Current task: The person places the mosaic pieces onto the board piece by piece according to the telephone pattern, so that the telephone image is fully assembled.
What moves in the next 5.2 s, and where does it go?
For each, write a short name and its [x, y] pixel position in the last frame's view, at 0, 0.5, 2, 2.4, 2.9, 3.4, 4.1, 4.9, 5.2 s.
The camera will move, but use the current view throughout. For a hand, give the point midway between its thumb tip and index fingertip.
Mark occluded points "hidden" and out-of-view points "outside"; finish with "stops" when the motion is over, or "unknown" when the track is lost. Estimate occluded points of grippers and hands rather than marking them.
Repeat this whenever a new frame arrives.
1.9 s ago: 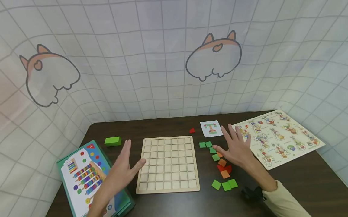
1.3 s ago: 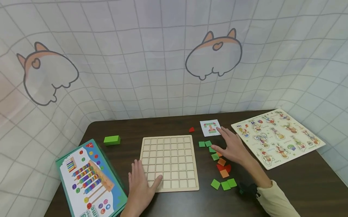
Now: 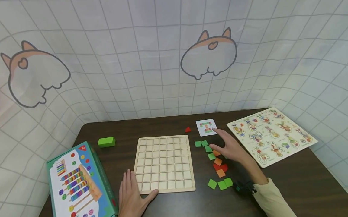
orange square tile: [216, 153] [216, 153] [188, 144] [164, 153] stops
right hand: [210, 136] [212, 137] [188, 145] [163, 152] [162, 153] [165, 154] [210, 151] [218, 162] [217, 162]

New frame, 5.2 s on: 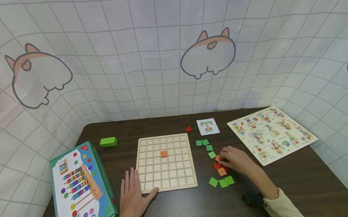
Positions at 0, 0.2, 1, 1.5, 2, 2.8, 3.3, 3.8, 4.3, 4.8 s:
orange square tile: [219, 159] [218, 154] [164, 160] stops
orange square tile: [222, 172] [222, 172] [222, 172] [222, 172] [222, 172] [221, 172] [221, 172] [219, 173] [219, 170] [179, 162]
right hand: [218, 161] [214, 155] [164, 160] [164, 159] [188, 159] [219, 170] [219, 173] [217, 174] [216, 170] [178, 162]

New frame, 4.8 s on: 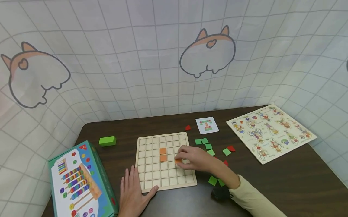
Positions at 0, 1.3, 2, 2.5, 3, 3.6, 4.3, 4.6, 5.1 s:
orange square tile: [178, 161] [163, 166] stops
red quarter-circle tile: [214, 162] [214, 162] [214, 162] [212, 160] [211, 161] [208, 161] [175, 161] [169, 163] [170, 164]
right hand: [177, 161] [165, 167] [210, 154] [211, 159] [210, 163] [204, 161] [172, 161] [167, 163] [167, 164]

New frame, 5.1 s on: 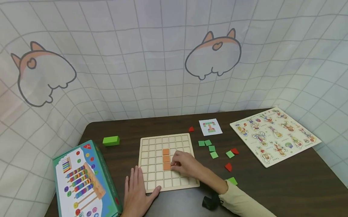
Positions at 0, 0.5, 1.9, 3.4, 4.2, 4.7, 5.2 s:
red quarter-circle tile: [229, 167] [229, 167] [228, 166] [163, 159] [159, 168] stops
right hand: [170, 165] [173, 164] [224, 167] [160, 157] [160, 166] [168, 158] [213, 153]

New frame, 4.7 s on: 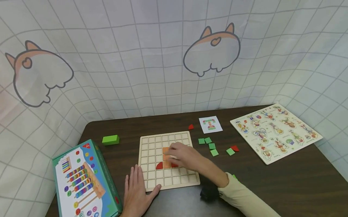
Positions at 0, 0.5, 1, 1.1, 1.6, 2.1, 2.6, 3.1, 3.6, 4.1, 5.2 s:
pale green square tile: [214, 153] [214, 153] [214, 153] [214, 153] [215, 154] [208, 150] [176, 172] stops
bright green square tile: [216, 180] [216, 180] [216, 180] [216, 180] [216, 180] [216, 180] [216, 180] [216, 180] [216, 180] [217, 181] [186, 172]
right hand: [168, 156] [214, 151] [214, 155] [215, 155] [215, 155] [206, 152] [177, 172] unknown

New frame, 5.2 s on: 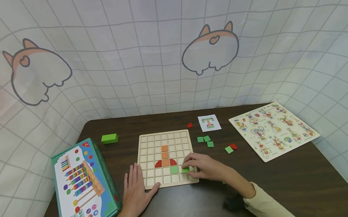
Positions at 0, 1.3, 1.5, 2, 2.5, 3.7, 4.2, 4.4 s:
bright green square tile: [185, 171] [166, 171] stops
pale green square tile: [229, 149] [229, 149] [229, 149] [229, 149] [227, 149] [160, 173] stops
right hand: [185, 169] [206, 164] [217, 168] [220, 169] [226, 154] [162, 173] stops

